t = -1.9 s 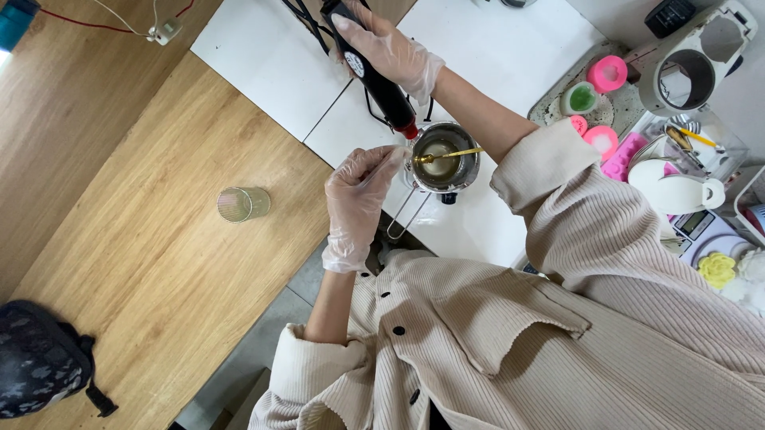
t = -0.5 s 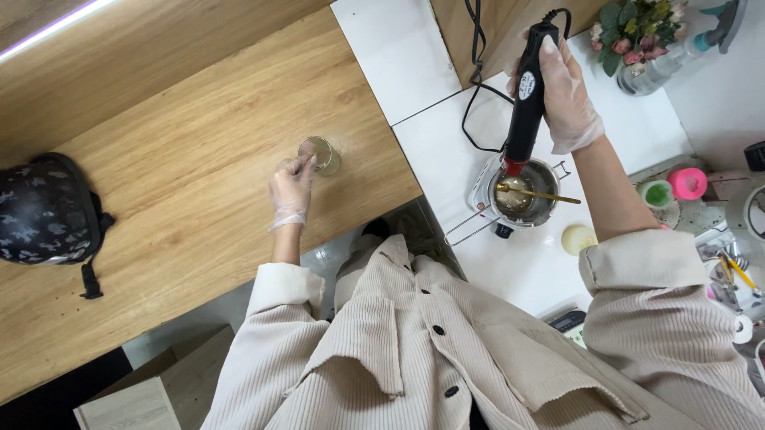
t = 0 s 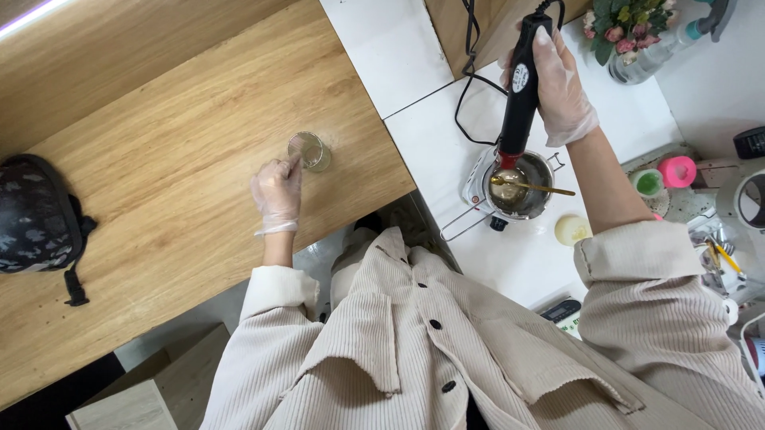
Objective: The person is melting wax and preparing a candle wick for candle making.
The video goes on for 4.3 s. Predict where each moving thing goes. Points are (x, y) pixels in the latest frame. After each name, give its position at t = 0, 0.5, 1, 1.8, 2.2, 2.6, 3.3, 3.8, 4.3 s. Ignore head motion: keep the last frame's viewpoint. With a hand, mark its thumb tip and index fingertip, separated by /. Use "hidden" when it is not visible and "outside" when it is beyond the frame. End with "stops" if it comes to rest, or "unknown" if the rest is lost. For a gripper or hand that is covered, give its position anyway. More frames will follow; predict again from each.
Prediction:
black heat gun with red nozzle: (522, 88) (519, 88) (518, 90) (525, 94) (513, 96) (509, 101) (512, 103) stops
steel melting pot with wire handle: (519, 185) (519, 185) (519, 185) (516, 199) (520, 201) (521, 201) (529, 201) (536, 201) (538, 201)
thin white candle wick: (304, 153) (325, 153) (357, 165) stops
left hand: (303, 165)/(302, 158) (309, 162)/(299, 159) (412, 185)/(404, 163) (483, 233)/(464, 250) stops
right hand: (544, 36)/(518, 30) (535, 32)/(515, 38) (525, 32)/(504, 36) (540, 33)/(507, 58) (521, 34)/(493, 61) (517, 43)/(495, 44) (527, 47)/(499, 39) (529, 47)/(499, 40) (531, 52)/(502, 43)

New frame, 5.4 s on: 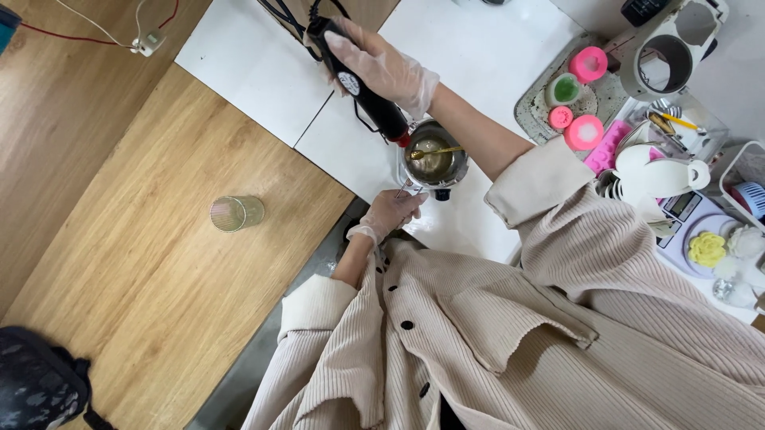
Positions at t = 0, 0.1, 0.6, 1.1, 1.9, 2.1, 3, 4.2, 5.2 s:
black heat gun with red nozzle: (360, 84) (356, 88) (339, 110) (348, 118) (349, 107) (349, 104) (354, 154) (359, 185) (355, 192)
steel melting pot with wire handle: (435, 155) (434, 157) (431, 160) (450, 158) stops
left hand: (425, 195)/(414, 216) (425, 195)/(413, 216) (424, 195)/(416, 200) (402, 206)/(393, 206) (384, 238)/(367, 240) (369, 232)/(363, 236) (347, 229)/(375, 228) (320, 253)/(352, 248) (325, 247)/(357, 243)
right hand: (333, 39)/(316, 32) (323, 45)/(308, 50) (291, 80)/(280, 85) (292, 91)/(284, 96) (293, 88)/(286, 96) (294, 85)/(291, 90) (295, 146)/(291, 145) (300, 191)/(305, 191) (301, 209)/(300, 210)

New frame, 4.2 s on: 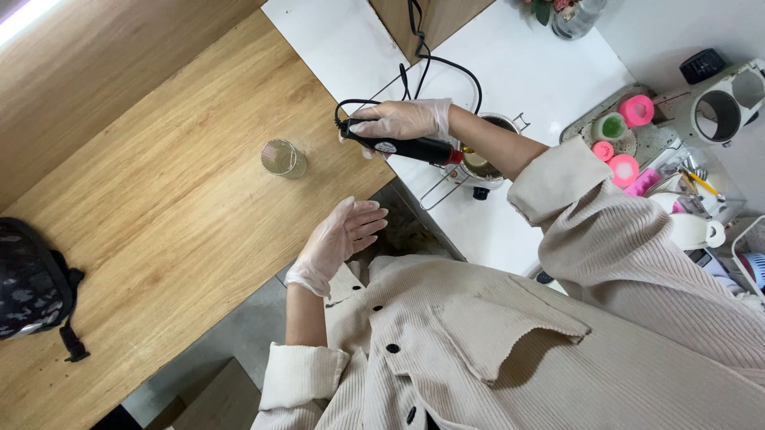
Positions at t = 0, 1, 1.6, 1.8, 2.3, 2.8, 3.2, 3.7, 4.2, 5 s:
black heat gun with red nozzle: (402, 143) (397, 148) (420, 92) (491, 50) (590, 77) (563, 86) (552, 84) stops
steel melting pot with wire handle: (488, 150) (488, 150) (488, 150) (488, 150) (488, 150) (495, 166) (495, 164) (497, 169) (492, 169) (491, 169)
left hand: (348, 198)/(375, 206) (354, 193)/(380, 202) (382, 186)/(401, 201) (407, 186)/(402, 189) (448, 207)/(444, 217) (455, 221)/(445, 229) (458, 222)/(448, 233) (462, 223)/(452, 233) stops
right hand: (351, 129)/(348, 139) (347, 145)/(339, 154) (394, 77)/(377, 63) (498, 6)/(472, 6) (633, 16)/(614, 28) (632, 17)/(604, 32) (614, 18)/(591, 31) (599, 19)/(580, 32) (598, 15)/(576, 29) (597, 12)/(577, 25)

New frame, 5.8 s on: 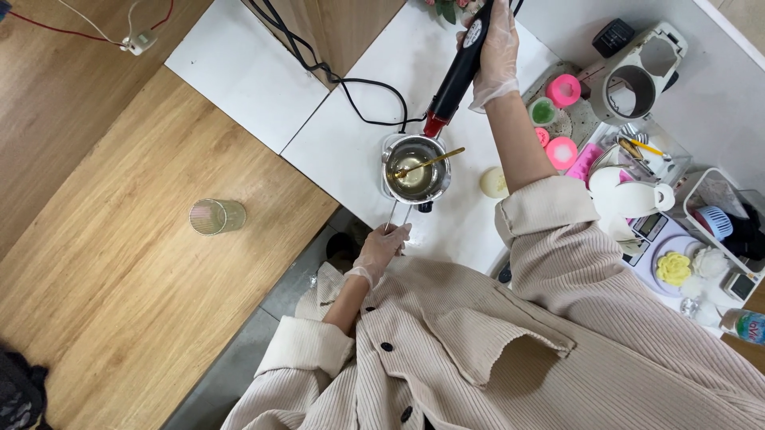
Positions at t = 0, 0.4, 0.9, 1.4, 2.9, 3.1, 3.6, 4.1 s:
black heat gun with red nozzle: (460, 72) (461, 74) (484, 75) (496, 86) (553, 116) (551, 125) (545, 133) (544, 142)
steel melting pot with wire handle: (417, 168) (416, 170) (417, 170) (419, 167) (445, 162) (445, 162) (435, 165) (435, 159)
left hand: (409, 225)/(406, 238) (409, 226)/(406, 238) (410, 224)/(406, 239) (406, 215)/(401, 227) (414, 165)/(383, 143) (411, 202)/(399, 203) (417, 225)/(422, 231) (411, 215)/(404, 220)
right hand: outside/(481, 9) outside/(482, 7) (537, 8)/(510, 11) (556, 31)/(529, 30) (638, 84)/(606, 78) (636, 101)/(597, 94) (626, 114)/(591, 109) (624, 131)/(601, 123)

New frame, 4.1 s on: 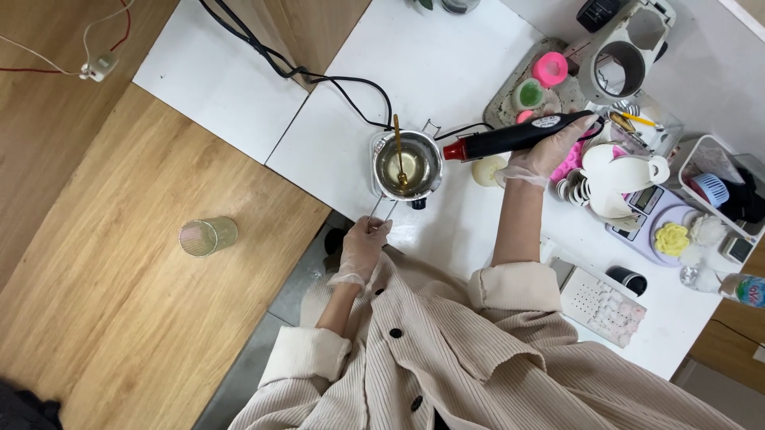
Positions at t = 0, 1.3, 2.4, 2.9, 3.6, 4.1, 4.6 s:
black heat gun with red nozzle: (518, 135) (517, 145) (521, 132) (520, 132) (520, 148) (512, 167) (503, 174)
left hand: (391, 223)/(385, 228) (386, 214)/(367, 225) (391, 215)/(367, 225) (392, 214)/(369, 224) (388, 211)/(368, 224) (395, 218)/(391, 234) (396, 217)/(393, 235)
right hand: (595, 116)/(573, 110) (594, 132)/(579, 120) (592, 124)/(579, 108) (586, 122)/(580, 103) (593, 148)/(576, 128) (584, 166)/(559, 148) (572, 180)/(541, 160)

